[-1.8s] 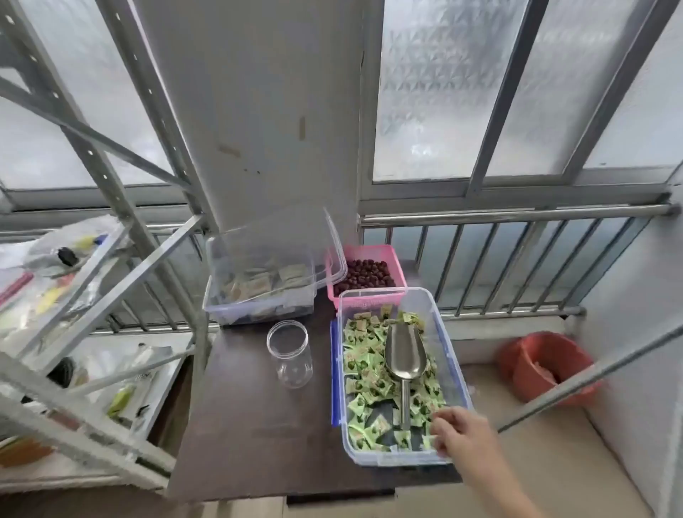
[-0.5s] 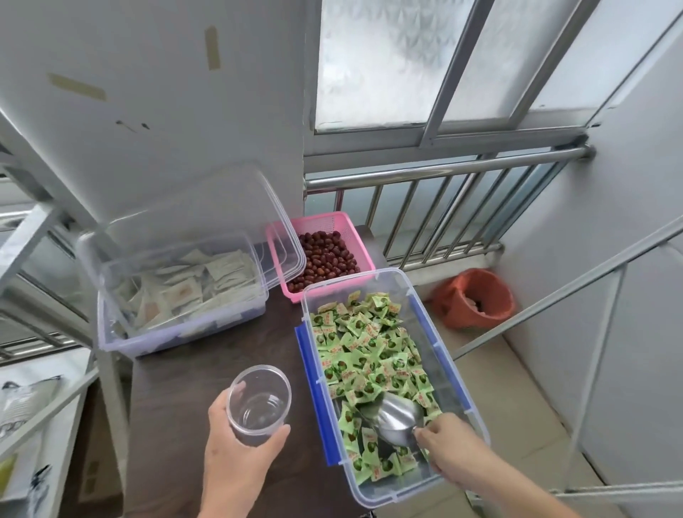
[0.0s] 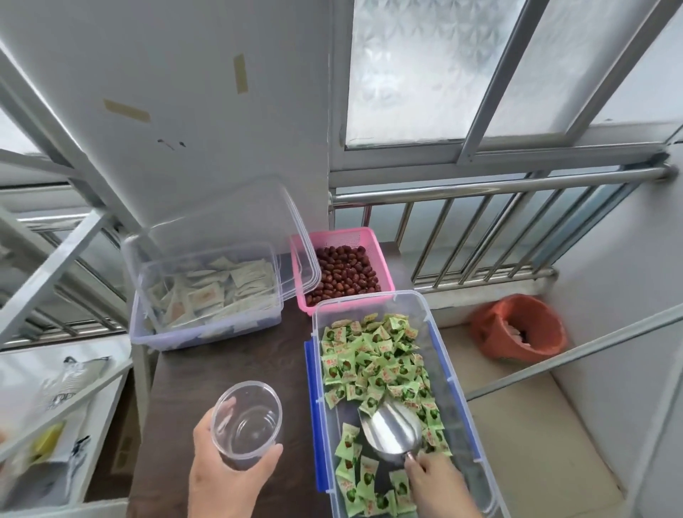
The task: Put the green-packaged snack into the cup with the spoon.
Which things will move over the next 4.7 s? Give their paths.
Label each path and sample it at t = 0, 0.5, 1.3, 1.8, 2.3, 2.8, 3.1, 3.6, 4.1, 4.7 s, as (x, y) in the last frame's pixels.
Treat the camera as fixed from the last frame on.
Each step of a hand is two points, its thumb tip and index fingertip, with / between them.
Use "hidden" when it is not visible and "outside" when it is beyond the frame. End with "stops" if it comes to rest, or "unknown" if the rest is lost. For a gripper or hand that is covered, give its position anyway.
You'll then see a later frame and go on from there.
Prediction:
transparent plastic cup: (246, 425) (257, 432) (338, 372) (343, 384) (262, 386) (255, 422) (251, 444) (259, 453) (281, 411) (332, 376)
metal scoop: (392, 429) (374, 364) (437, 379) (403, 385) (397, 436) (346, 369) (355, 374) (353, 373) (386, 364) (402, 385)
left hand: (291, 461)/(236, 406) (302, 477)/(247, 411) (340, 410)/(319, 348) (355, 427)/(329, 355) (299, 422)/(249, 370) (298, 465)/(241, 402) (301, 496)/(231, 423) (305, 510)/(244, 428) (315, 459)/(269, 394) (345, 420)/(319, 351)
right hand: (407, 457)/(415, 486) (378, 391)/(378, 411) (495, 400)/(501, 425) (453, 356)/(466, 368) (432, 466)/(447, 489) (355, 399)/(350, 418) (361, 402)/(356, 423) (360, 399)/(354, 422) (400, 396)/(403, 423) (462, 381)/(501, 416)

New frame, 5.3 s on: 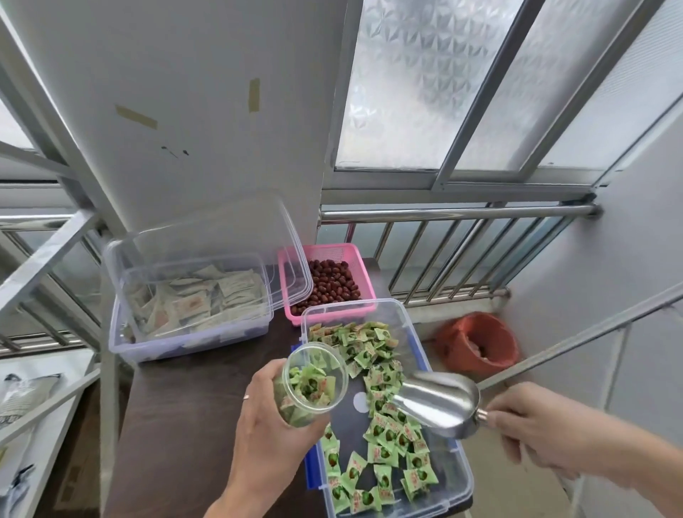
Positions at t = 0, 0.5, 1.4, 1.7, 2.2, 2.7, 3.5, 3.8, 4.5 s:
transparent plastic cup: (309, 385) (309, 389) (313, 406) (310, 400) (332, 379) (347, 381) (272, 408) (273, 429) (268, 444)
metal scoop: (441, 404) (404, 409) (390, 356) (384, 371) (450, 366) (425, 364) (403, 449) (378, 394) (353, 366)
left hand: (333, 426)/(297, 368) (332, 435)/(297, 375) (343, 460)/(310, 391) (337, 448)/(305, 386) (347, 417)/(316, 360) (371, 423)/(339, 359) (314, 449)/(263, 399) (318, 473)/(261, 416) (321, 493)/(261, 429)
right hand: (488, 416)/(520, 458) (424, 425)/(426, 455) (400, 381)/(395, 402) (399, 401)/(395, 424) (498, 393)/(484, 409) (478, 348)/(488, 353) (425, 466)/(434, 482) (400, 422)/(404, 449) (363, 393)/(360, 413)

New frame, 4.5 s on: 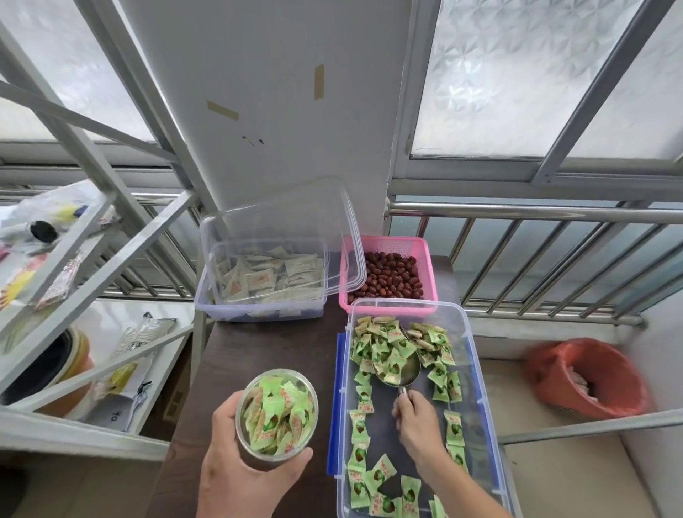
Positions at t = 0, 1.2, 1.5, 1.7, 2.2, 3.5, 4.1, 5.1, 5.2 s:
transparent plastic cup: (276, 419) (367, 369) (364, 364) (358, 359) (358, 362) (347, 372) (351, 382) (298, 379) (296, 382)
metal scoop: (398, 367) (465, 386) (470, 392) (479, 412) (474, 424) (465, 420) (416, 377) (401, 404) (385, 385)
left hand: (320, 481)/(269, 402) (384, 413)/(360, 347) (383, 413)/(358, 344) (380, 408)/(351, 343) (377, 409)/(351, 346) (367, 420)/(339, 360) (375, 431)/(343, 361) (331, 424)/(288, 365) (329, 428)/(286, 369)
right hand: (404, 397)/(397, 417) (538, 390)/(579, 433) (531, 406)/(554, 442) (549, 449)/(529, 453) (551, 510)/(503, 477) (509, 451)/(525, 489) (483, 432)/(491, 424) (427, 429)/(437, 458) (408, 415)/(409, 442)

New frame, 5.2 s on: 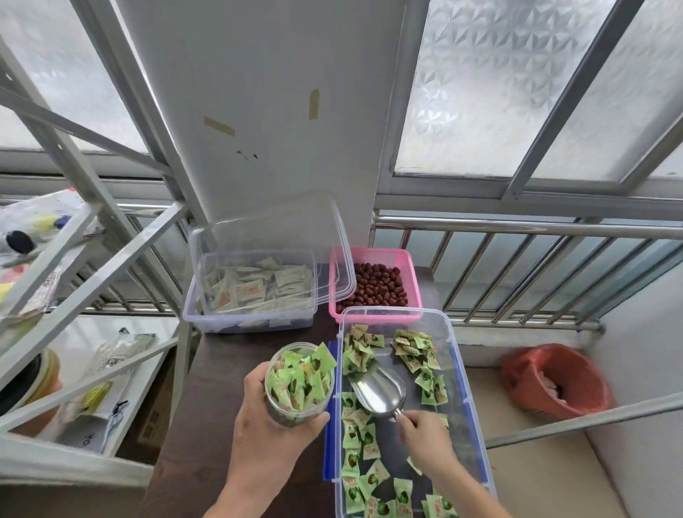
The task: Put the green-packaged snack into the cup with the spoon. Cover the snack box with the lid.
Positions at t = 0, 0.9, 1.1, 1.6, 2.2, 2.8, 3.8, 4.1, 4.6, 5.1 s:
transparent plastic cup: (299, 385) (327, 382) (336, 381) (367, 378) (366, 378) (354, 365) (279, 387) (279, 397) stops
metal scoop: (378, 389) (436, 407) (449, 413) (459, 388) (467, 372) (453, 418) (413, 395) (407, 395) stops
clear plastic box lid: (272, 256) (272, 256) (272, 256) (272, 256) (272, 256) (272, 256) (272, 256) (272, 256) (272, 256) (264, 244)
left hand: (331, 429)/(289, 372) (356, 430)/(322, 369) (361, 429)/(330, 366) (378, 418)/(358, 358) (384, 424)/(359, 361) (378, 410)/(347, 349) (307, 422)/(268, 380) (304, 428)/(266, 387) (287, 476)/(261, 432) (187, 424)/(172, 399)
right hand: (401, 417)/(403, 442) (464, 447)/(468, 475) (480, 462)/(476, 486) (524, 401)/(550, 443) (531, 397)/(535, 434) (518, 477)/(483, 453) (432, 439)/(422, 457) (408, 432)/(402, 452) (361, 309)/(369, 299) (313, 268)/(320, 264)

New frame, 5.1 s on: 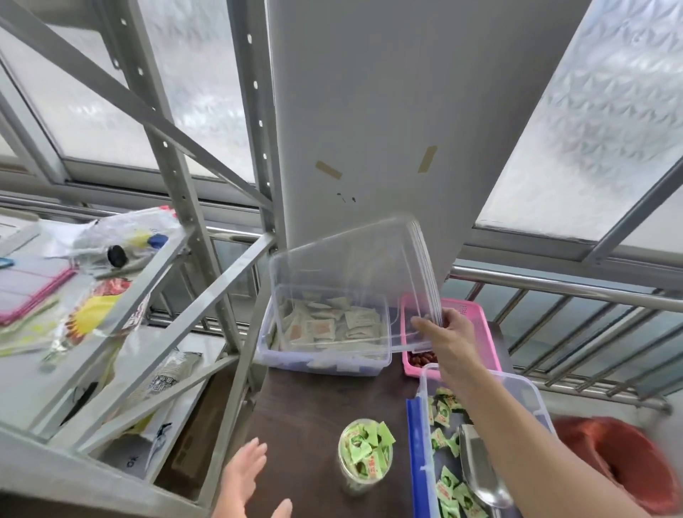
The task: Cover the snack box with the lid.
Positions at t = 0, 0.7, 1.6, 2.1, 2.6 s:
clear plastic box lid: (355, 288) outside (500, 492) stops
left hand: (276, 479)/(262, 448) (544, 415)/(483, 378) (461, 494)/(424, 466) (459, 504)/(423, 474) (464, 517)/(400, 480)
right hand: (412, 322)/(419, 319) outside outside/(598, 493) outside/(592, 503) outside

